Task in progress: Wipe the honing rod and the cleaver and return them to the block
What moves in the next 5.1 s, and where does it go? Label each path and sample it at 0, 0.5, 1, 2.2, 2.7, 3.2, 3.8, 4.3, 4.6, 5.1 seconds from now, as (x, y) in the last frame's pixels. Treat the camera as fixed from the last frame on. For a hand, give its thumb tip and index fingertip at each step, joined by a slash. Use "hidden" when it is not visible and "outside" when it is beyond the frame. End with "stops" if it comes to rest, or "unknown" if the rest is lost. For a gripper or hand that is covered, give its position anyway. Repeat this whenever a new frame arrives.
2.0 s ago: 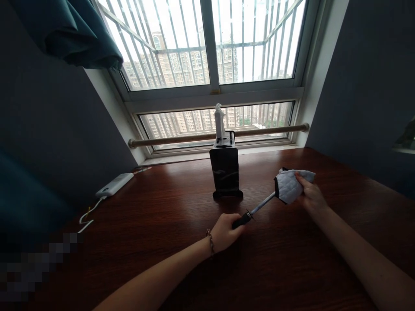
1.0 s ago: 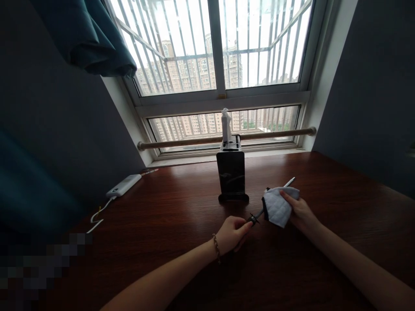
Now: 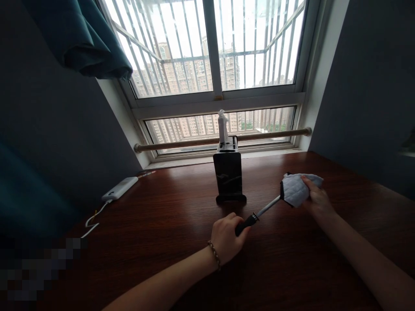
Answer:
steel honing rod with black handle: (266, 208) (265, 210) (257, 212) (263, 209) (266, 210) (263, 209) (263, 207) (265, 208) (263, 208) (248, 192)
gray and black cloth: (296, 189) (294, 191) (272, 208) (281, 197) (296, 189) (293, 195) (280, 207) (269, 219) (269, 222) (265, 225)
left hand: (249, 227)/(245, 228) (248, 228)/(239, 231) (244, 224)/(239, 223) (250, 224)/(246, 231) (249, 223)/(249, 237) (245, 222)/(245, 236) (245, 221)/(245, 234) (247, 224)/(247, 237) (248, 225)/(250, 231) (241, 214)/(238, 222)
right hand: (301, 179)/(305, 179) (298, 181)/(303, 183) (273, 194)/(272, 194) (285, 184)/(286, 184) (301, 177)/(301, 176) (293, 178)/(282, 181) unknown

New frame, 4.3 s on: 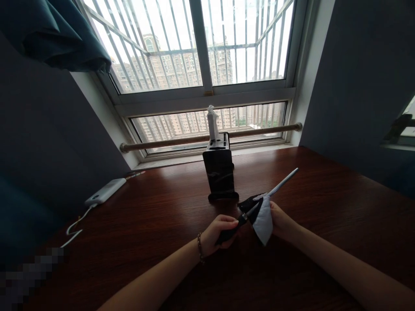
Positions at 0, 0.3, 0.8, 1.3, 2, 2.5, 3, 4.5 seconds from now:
steel honing rod with black handle: (256, 206) (254, 205) (239, 190) (248, 199) (244, 194) (246, 195) (245, 194) (248, 196)
gray and black cloth: (259, 216) (260, 219) (256, 222) (254, 220) (267, 207) (256, 222) (259, 213) (257, 210)
left hand: (238, 222)/(238, 235) (238, 223)/(241, 229) (232, 213)/(229, 220) (238, 222)/(234, 226) (235, 218)/(231, 222) (237, 217)/(233, 223) (231, 213)/(235, 226) (239, 218)/(235, 225)
right hand: (255, 207)/(254, 208) (255, 210)/(254, 209) (258, 205)/(257, 203) (251, 218)/(247, 216) (267, 202)/(267, 201) (254, 223)/(242, 207) (259, 201)/(257, 199) (253, 209)/(252, 210)

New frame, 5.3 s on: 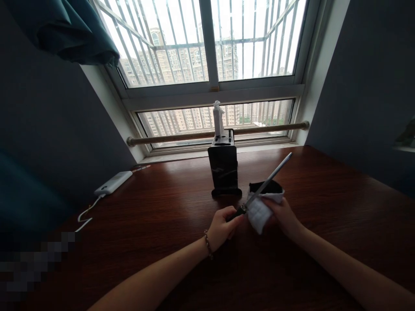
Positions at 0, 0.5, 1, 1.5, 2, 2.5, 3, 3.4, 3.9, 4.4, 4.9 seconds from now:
steel honing rod with black handle: (255, 196) (252, 196) (246, 189) (246, 191) (247, 191) (246, 190) (246, 190) (247, 189) (250, 197) stops
gray and black cloth: (263, 205) (252, 217) (260, 213) (255, 214) (255, 213) (254, 214) (254, 215) (261, 203) (251, 219) (254, 219) (254, 213)
left hand: (244, 215)/(238, 222) (243, 214)/(237, 221) (239, 207)/(234, 218) (241, 209)/(236, 219) (240, 209)/(236, 219) (239, 208)/(235, 218) (240, 208)/(235, 218) (240, 208)/(235, 219) (242, 215)/(237, 223) stops
right hand: (262, 198)/(262, 200) (252, 214)/(253, 219) (260, 206)/(260, 203) (253, 216)/(254, 221) (254, 213)/(254, 216) (253, 212)/(253, 218) (252, 213)/(252, 218) (260, 201)/(261, 202) (251, 215)/(252, 218) (255, 212)/(257, 212) (251, 217)/(256, 223)

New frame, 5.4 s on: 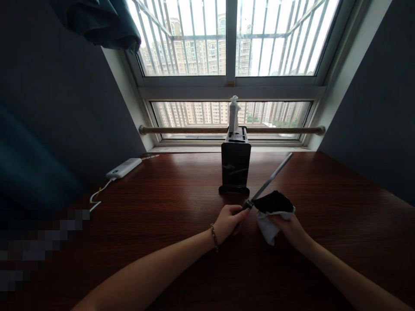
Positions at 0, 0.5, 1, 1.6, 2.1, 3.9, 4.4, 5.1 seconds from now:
steel honing rod with black handle: (259, 193) (244, 165) (248, 172) (254, 183) (251, 183) (255, 184) (259, 191) (268, 201)
gray and black cloth: (272, 214) (278, 206) (279, 207) (281, 209) (282, 210) (272, 202) (271, 200) (273, 208)
left hand: (250, 209)/(244, 220) (232, 187)/(231, 199) (235, 192)/(232, 205) (241, 200)/(236, 212) (241, 199)/(236, 211) (244, 203)/(240, 215) (249, 208)/(243, 220) (247, 218)/(247, 219)
right hand: (267, 214)/(270, 216) (283, 191)/(294, 180) (233, 203)/(234, 203) (268, 190)/(270, 189) (276, 203)/(282, 198) (274, 188)/(272, 188) (274, 190)/(272, 190) (259, 211)/(257, 203)

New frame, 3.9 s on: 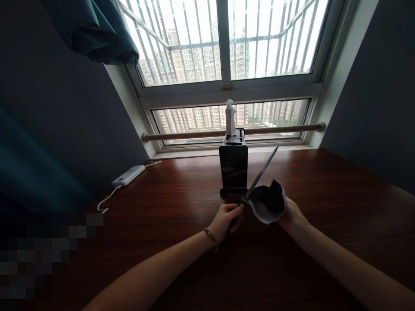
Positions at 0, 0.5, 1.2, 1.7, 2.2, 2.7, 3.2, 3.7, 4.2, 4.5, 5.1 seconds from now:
steel honing rod with black handle: (253, 186) (257, 192) (267, 202) (260, 202) (264, 198) (258, 198) stops
gray and black cloth: (268, 203) (265, 201) (264, 209) (265, 209) (264, 209) (293, 174) (297, 174) (295, 175) (290, 176) (298, 171) (290, 175)
left hand: (242, 205)/(239, 217) (247, 210)/(243, 222) (246, 220)/(247, 221) (247, 208)/(251, 232) (249, 219)/(249, 219) (248, 214)/(247, 216) (248, 213)/(245, 218) stops
right hand: (273, 188)/(271, 189) (272, 191)/(270, 191) (258, 213)/(256, 204) (261, 207)/(259, 208) (259, 204)/(258, 200) (298, 171)/(298, 170) (300, 172)/(302, 170) (303, 170)/(303, 169) (294, 174)/(296, 170) (303, 170)/(304, 164) (298, 173)/(298, 171)

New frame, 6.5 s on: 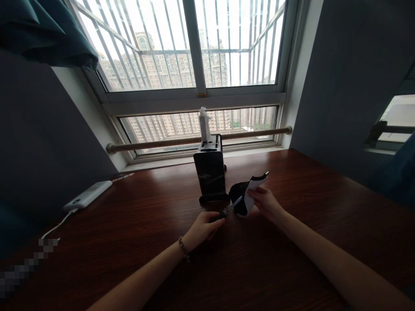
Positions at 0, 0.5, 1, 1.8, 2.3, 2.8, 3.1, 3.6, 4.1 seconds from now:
gray and black cloth: (245, 195) (241, 205) (240, 210) (238, 213) (237, 215) (237, 217) (237, 218) (237, 216) hidden
right hand: (249, 191)/(248, 186) (245, 197)/(245, 193) (241, 203)/(241, 200) (237, 207)/(238, 201) (236, 210)/(237, 204) (232, 216)/(235, 207) stops

